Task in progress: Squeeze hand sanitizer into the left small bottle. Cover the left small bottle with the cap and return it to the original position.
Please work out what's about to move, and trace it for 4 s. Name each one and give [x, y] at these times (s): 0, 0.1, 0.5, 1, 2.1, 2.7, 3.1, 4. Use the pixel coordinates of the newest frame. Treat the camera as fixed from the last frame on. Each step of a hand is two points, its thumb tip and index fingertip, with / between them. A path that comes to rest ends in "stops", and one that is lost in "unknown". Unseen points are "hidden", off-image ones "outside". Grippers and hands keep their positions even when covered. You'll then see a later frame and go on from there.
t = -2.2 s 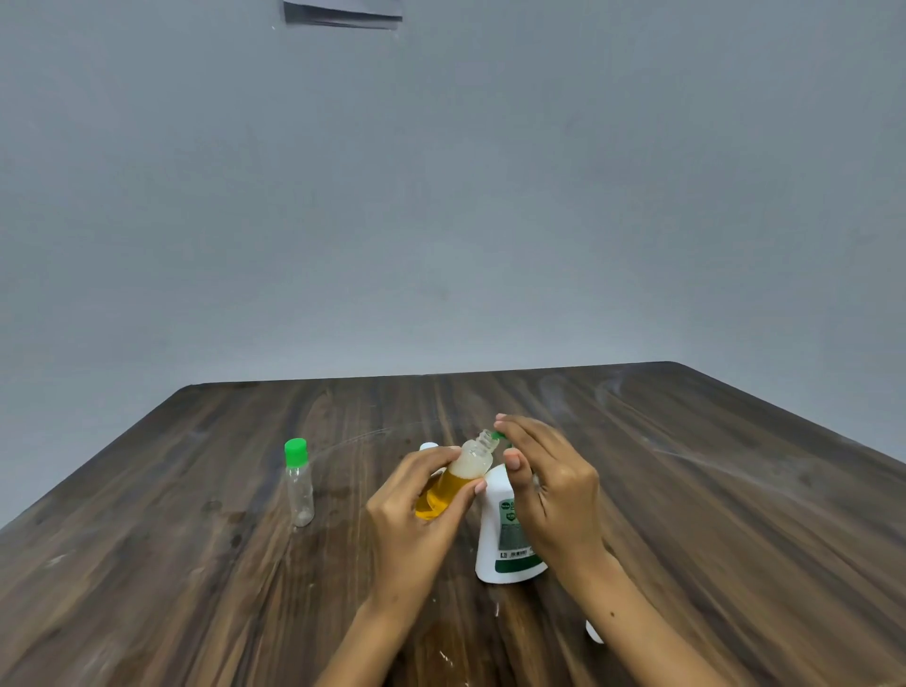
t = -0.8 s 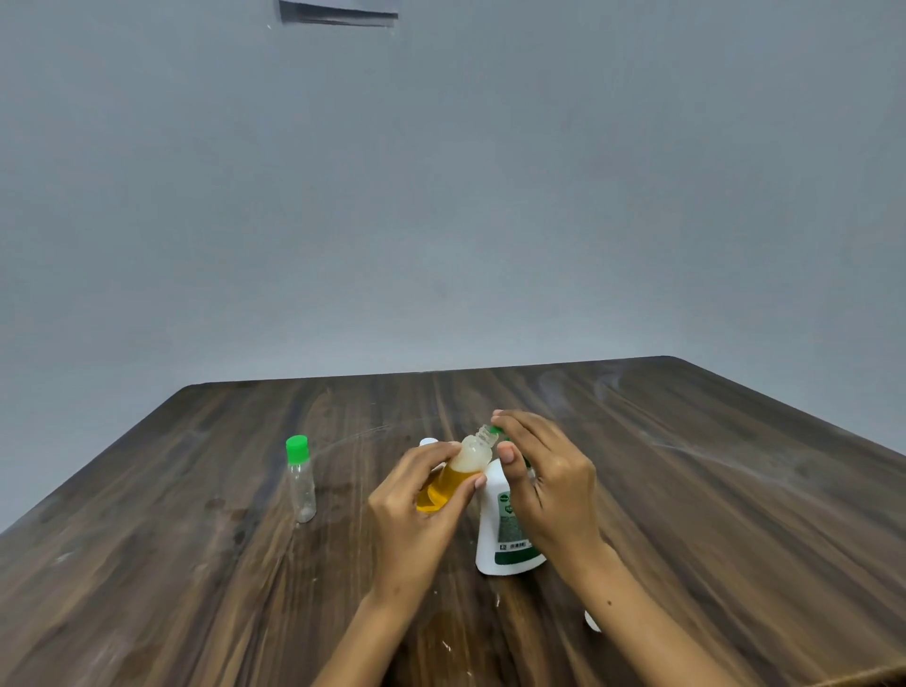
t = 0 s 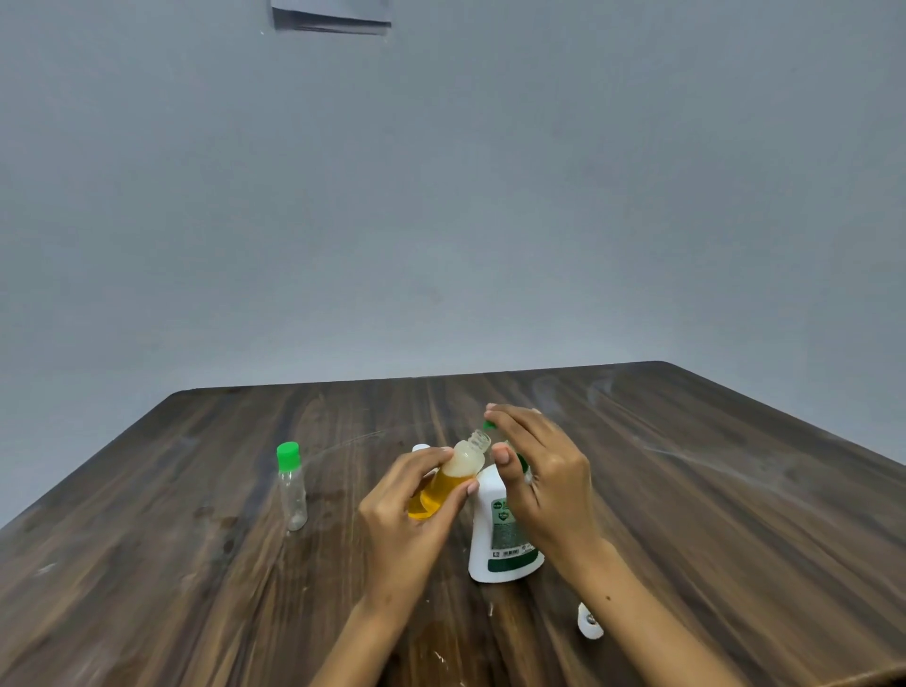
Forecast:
small bottle of amber liquid: [447, 477] [446, 477] [446, 479] [448, 477] [456, 627] [454, 625] [455, 626] [456, 633]
white bottle cap: [589, 622] [589, 622] [589, 622] [589, 622] [601, 631] [511, 626] [490, 546] [459, 589]
left hand: [473, 485]/[453, 454] [470, 483]/[450, 453] [471, 484]/[451, 454] [476, 484]/[454, 450] [468, 645]/[444, 589] [466, 645]/[440, 592] [469, 646]/[450, 578] [465, 640]/[447, 588]
right hand: [502, 432]/[490, 414] [501, 436]/[489, 419] [503, 433]/[488, 422] [498, 426]/[485, 410] [583, 626]/[566, 584] [489, 607]/[485, 566] [474, 538]/[469, 519] [434, 599]/[462, 568]

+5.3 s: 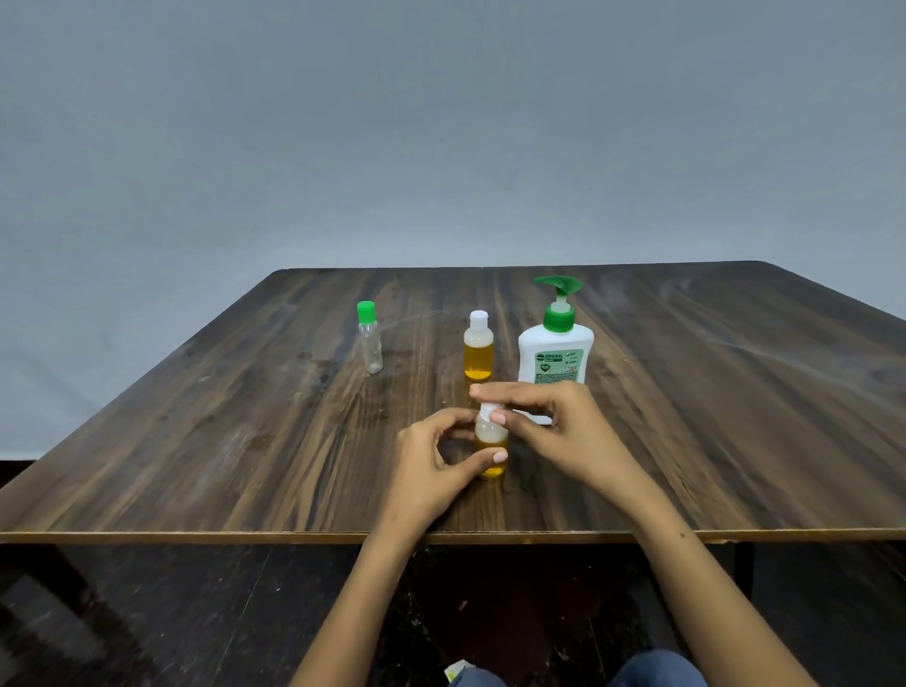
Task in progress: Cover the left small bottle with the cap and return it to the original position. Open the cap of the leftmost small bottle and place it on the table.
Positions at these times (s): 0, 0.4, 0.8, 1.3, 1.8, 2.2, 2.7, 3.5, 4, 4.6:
small bottle of amber liquid: [491, 445] [492, 444] [492, 444] [445, 393] [429, 352] stops
white bottle cap: [490, 412] [490, 410] [492, 412] [442, 361] [427, 323] stops
small clear rounded bottle: [371, 347] [371, 347] [371, 347] [371, 347] [371, 347] [371, 347] [371, 347] [441, 419] [463, 421] [465, 421]
green bottle cap: [367, 312] [367, 312] [367, 312] [367, 312] [367, 312] [367, 312] [367, 312] [439, 374] [460, 373] [460, 375]
left hand: [504, 449]/[491, 412] [504, 448]/[496, 416] [505, 445]/[495, 415] [464, 402]/[438, 382] [452, 355]/[420, 349] [449, 354]/[415, 352] [390, 350]/[338, 328] [444, 424]/[437, 391] [474, 423]/[465, 389] [479, 415]/[464, 394]
right hand: [489, 413]/[473, 386] [497, 414]/[473, 385] [494, 415]/[483, 390] [513, 386]/[511, 359] [496, 401]/[493, 378] [499, 401]/[495, 379] [446, 413]/[437, 395] [502, 415]/[494, 398] [448, 377]/[447, 357] [454, 383]/[451, 359]

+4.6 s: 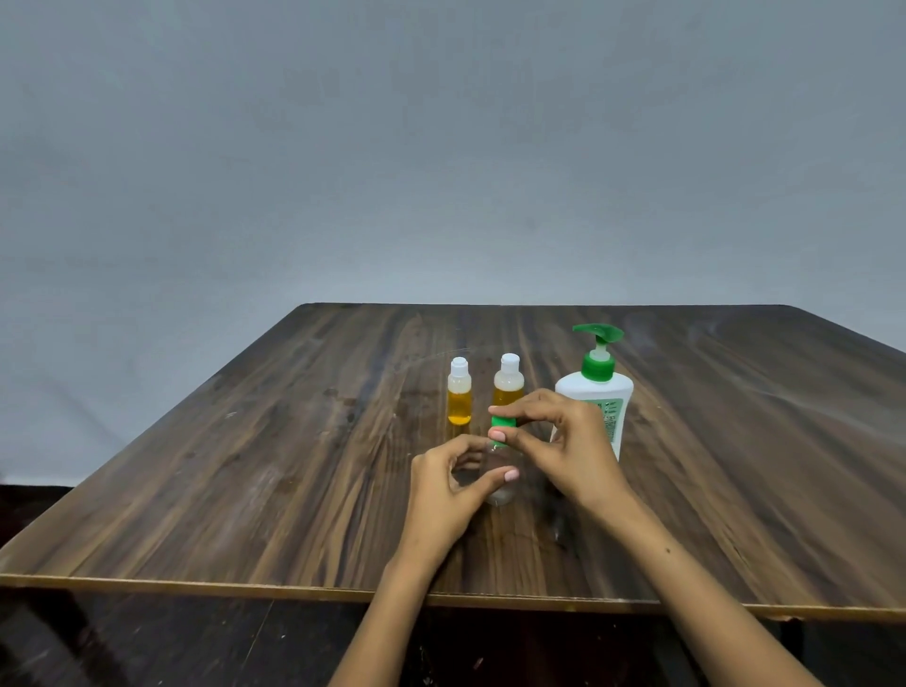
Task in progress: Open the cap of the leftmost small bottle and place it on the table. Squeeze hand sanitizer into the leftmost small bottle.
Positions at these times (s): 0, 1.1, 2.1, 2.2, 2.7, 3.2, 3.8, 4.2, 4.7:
small clear rounded bottle: [501, 472] [505, 474] [504, 474] [504, 472] [506, 468] [508, 469] [523, 392] [545, 367] [544, 355]
green bottle cap: [503, 426] [506, 424] [507, 421] [508, 417] [640, 468] [654, 511] stops
left hand: [516, 466]/[500, 442] [516, 474]/[507, 445] [513, 474]/[506, 445] [513, 474]/[508, 443] [513, 476]/[508, 446] [515, 479]/[505, 448] [529, 397]/[520, 376] [560, 372]/[556, 347] [567, 362]/[547, 321]
right hand: [493, 432]/[490, 407] [485, 436]/[497, 422] [483, 434]/[480, 409] [489, 431]/[483, 415] [626, 478]/[647, 466] [637, 528]/[649, 487] [627, 351]/[633, 331] [581, 344]/[585, 287] [553, 355]/[574, 298]

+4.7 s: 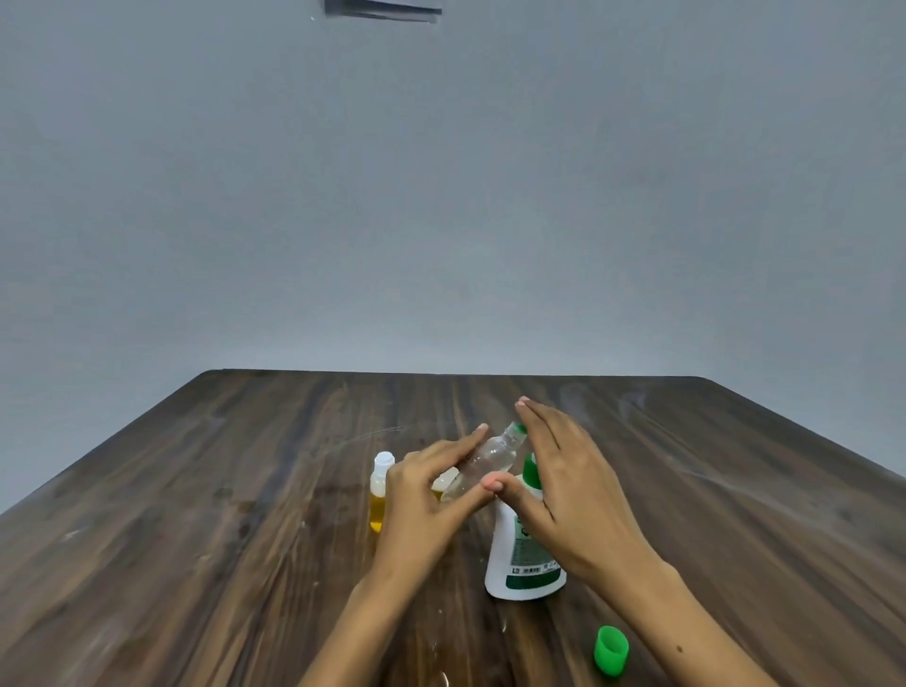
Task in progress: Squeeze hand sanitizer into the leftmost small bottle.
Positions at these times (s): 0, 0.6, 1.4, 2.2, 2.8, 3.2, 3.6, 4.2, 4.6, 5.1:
left hand: [509, 475]/[485, 420] [497, 481]/[483, 435] [496, 483]/[475, 445] [497, 483]/[471, 444] [493, 480]/[472, 444] [495, 478]/[468, 442] [497, 487]/[474, 442] [495, 482]/[475, 443] [498, 487]/[475, 448] [497, 489]/[474, 448]
right hand: [494, 478]/[513, 392] [503, 455]/[510, 420] [517, 444]/[510, 420] [518, 435]/[511, 409] [511, 444]/[511, 423] [505, 437]/[506, 417] [512, 440]/[508, 418] [515, 439]/[510, 420] [518, 435]/[508, 424] [520, 438]/[510, 413]

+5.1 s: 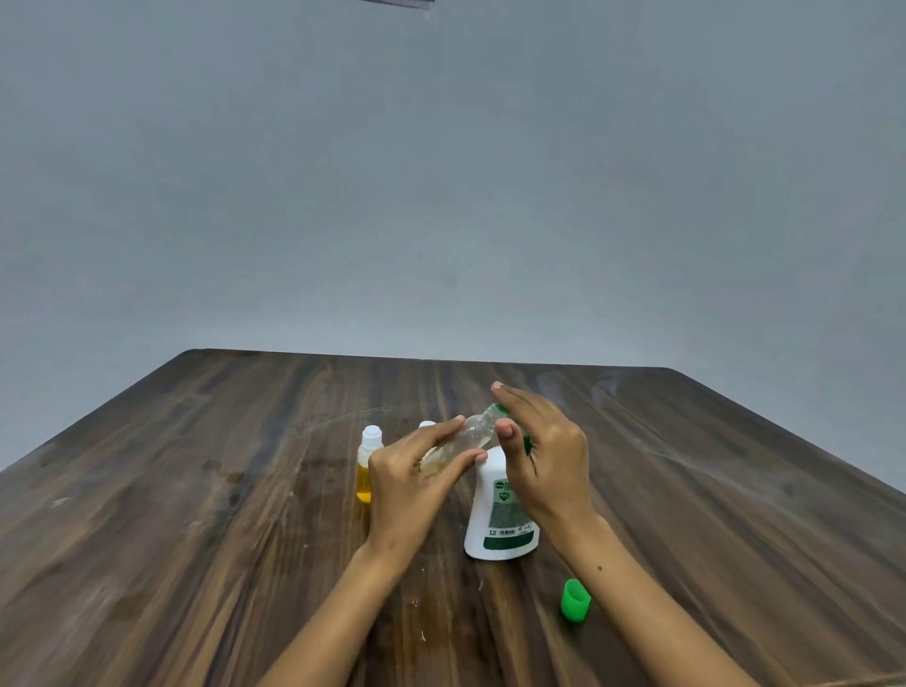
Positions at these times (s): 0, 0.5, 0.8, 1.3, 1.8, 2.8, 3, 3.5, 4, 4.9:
right hand: [501, 407]/[492, 389] [485, 416]/[494, 386] [487, 411]/[497, 379] [484, 411]/[489, 393] [490, 408]/[489, 392] [509, 403]/[487, 396] [507, 405]/[492, 383] [487, 409]/[488, 394] [491, 409]/[488, 390] [496, 407]/[490, 385]

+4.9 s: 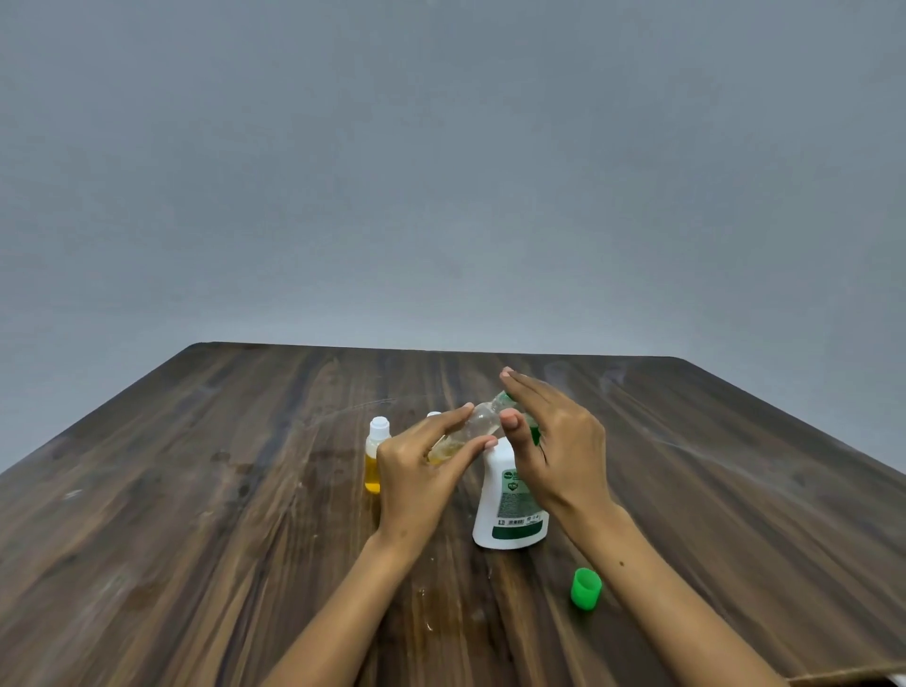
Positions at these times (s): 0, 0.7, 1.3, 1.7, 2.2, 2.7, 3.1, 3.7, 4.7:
right hand: [506, 397]/[498, 375] [503, 395]/[500, 373] [490, 413]/[502, 378] [489, 415]/[502, 379] [509, 419]/[505, 364] [478, 434]/[508, 361] [488, 426]/[505, 375] [494, 422]/[503, 370] [493, 418]/[497, 385]

